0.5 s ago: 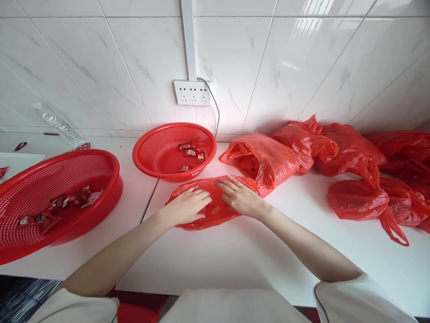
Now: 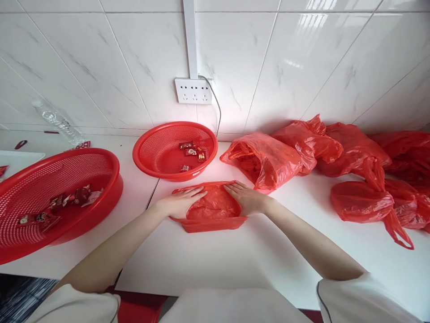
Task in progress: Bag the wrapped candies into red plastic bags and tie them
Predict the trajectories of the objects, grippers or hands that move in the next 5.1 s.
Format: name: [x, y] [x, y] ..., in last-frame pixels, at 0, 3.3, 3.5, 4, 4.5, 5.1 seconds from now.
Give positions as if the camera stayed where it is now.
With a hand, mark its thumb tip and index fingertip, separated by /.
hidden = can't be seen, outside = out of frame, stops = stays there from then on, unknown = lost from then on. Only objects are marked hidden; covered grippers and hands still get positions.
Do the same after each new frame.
small red plastic colander: [175, 152] [200, 136] [187, 133] [183, 136] [202, 135] [185, 131]
gold and red wrapped candy: [202, 155] [214, 170] [215, 173] [204, 206] stops
small dark red wrapped candy: hidden hidden [196, 168] [196, 168] [202, 185] [214, 183]
left hand: [191, 217]/[207, 192] [195, 189]/[199, 182] [188, 185]/[190, 174] [190, 185]/[194, 179] [197, 191]/[200, 182] [189, 185]/[189, 173]
right hand: [237, 215]/[225, 186] [216, 175]/[213, 174] [218, 173]/[212, 176] unknown

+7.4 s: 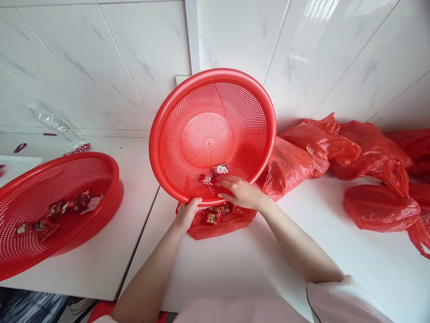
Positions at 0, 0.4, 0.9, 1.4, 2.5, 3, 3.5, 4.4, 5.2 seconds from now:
small red plastic colander: hidden [196, 136] [190, 136] [206, 141] [191, 140] [213, 139] [180, 136] [215, 94] [175, 156]
large red plastic colander: [54, 212] [54, 212] [54, 212] [54, 212] [54, 212] [54, 212] [54, 212] [16, 228] outside
red and orange wrapped candy: [220, 182] [219, 183] [222, 212] hidden hidden hidden hidden hidden hidden
red and white wrapped candy: [206, 179] [206, 179] [206, 179] [213, 190] [222, 216] stops
dark red candy with white logo: [220, 170] [220, 170] [220, 170] [220, 170] [220, 170] [220, 187] [219, 193] [224, 209] [224, 209]
right hand: [220, 195]/[215, 187] [224, 185]/[219, 180] [222, 188]/[216, 190] [213, 210]/[206, 189] [221, 191]/[216, 192] [217, 199]/[213, 186] [222, 193]/[219, 194] [251, 165]/[260, 157] [168, 222]/[170, 204]

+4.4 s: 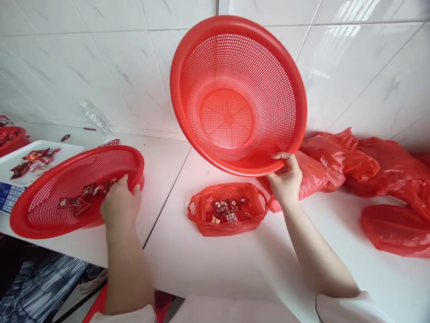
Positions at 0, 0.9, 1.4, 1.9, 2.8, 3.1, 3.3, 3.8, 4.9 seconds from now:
red plastic bag: [226, 210] [226, 210] [226, 210] [226, 214] [226, 198] [233, 199] [232, 209] [231, 212] [237, 210]
small red plastic colander: [235, 101] [195, 150] stops
large red plastic colander: [77, 192] [91, 195] [79, 202] [99, 187] stops
right hand: [264, 167]/[273, 160] [191, 201]/[194, 187] [127, 207]/[132, 192] [202, 206]/[192, 201] [288, 176]/[285, 168] [290, 164]/[288, 159] [262, 172]/[250, 168] [259, 195]/[260, 189] [251, 184]/[251, 183]

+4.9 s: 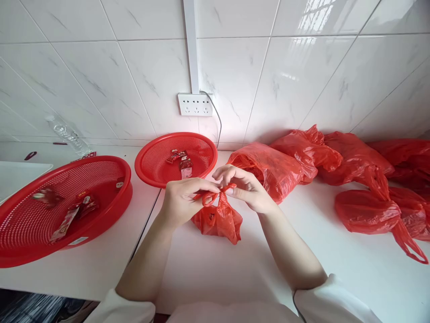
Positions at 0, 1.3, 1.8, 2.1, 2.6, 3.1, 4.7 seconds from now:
red plastic bag: [218, 217] [229, 213] [338, 219] outside outside stops
red plastic bag: hidden hidden hidden hidden hidden [252, 167] [227, 194]
left hand: [211, 193]/[217, 191] [193, 185]/[190, 188] [186, 176]/[185, 175] [188, 179]/[187, 178] [190, 182]/[195, 177] [192, 181]/[199, 175] [191, 176]/[194, 172]
right hand: [226, 190]/[227, 189] [225, 211]/[225, 181] [360, 205]/[352, 193] outside [259, 189]/[254, 191] [255, 166]/[251, 166] [295, 154]/[285, 181]

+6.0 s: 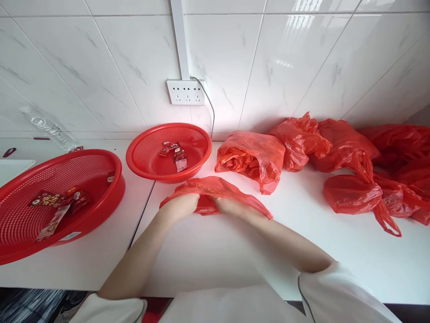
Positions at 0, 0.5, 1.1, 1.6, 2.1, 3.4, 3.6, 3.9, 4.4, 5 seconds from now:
small red plastic colander: [169, 153] [169, 153] [169, 153] [165, 148] [180, 133] [180, 140] [178, 139] [179, 137] [200, 139] [180, 138]
red plastic bag: [212, 194] [204, 211] [207, 216] stops
pink candy packet: [181, 164] [181, 164] [181, 164] [181, 164] [211, 171] [201, 181] [203, 182] [200, 217] stops
dark brown patterned candy packet: hidden hidden hidden hidden [195, 169] [195, 169] [195, 169] [195, 169] [208, 174] [200, 179]
left hand: [200, 199]/[199, 201] [194, 217]/[203, 206] [194, 222]/[196, 193] [174, 180]/[172, 180] [185, 189]/[187, 181] [183, 187]/[187, 186] [181, 186]/[186, 183] [182, 187]/[185, 181] [191, 193]/[190, 191] [181, 187]/[183, 186]

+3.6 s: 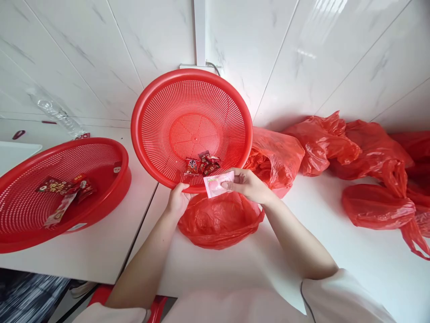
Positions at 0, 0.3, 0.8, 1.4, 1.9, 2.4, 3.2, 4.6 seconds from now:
small red plastic colander: [193, 134] [195, 131] [219, 135] [196, 132] [197, 129] [191, 130] [192, 129] [194, 127]
pink candy packet: [218, 184] [213, 224] stops
dark brown patterned candy packet: [210, 167] [210, 167] [221, 174] [212, 179] [220, 191] [229, 212] stops
red and white wrapped candy: [191, 165] [191, 165] [191, 165] [191, 165] [191, 165] [191, 165] [230, 182] [207, 214]
small red wrapped candy: hidden hidden hidden [203, 169] [203, 169] [203, 169] [203, 169] [221, 191]
left hand: [190, 184]/[195, 180] [191, 185]/[195, 178] [200, 192]/[200, 190] [190, 185]/[193, 184] [190, 185]/[193, 176] [188, 184]/[190, 177] [189, 185]/[189, 174] [190, 186]/[191, 173]
right hand: [224, 185]/[219, 183] [229, 177]/[227, 176] [227, 173]/[225, 176] [220, 193]/[212, 178] [221, 197]/[215, 191] [227, 208]/[220, 201] [224, 190]/[223, 190] [222, 196]/[217, 193]

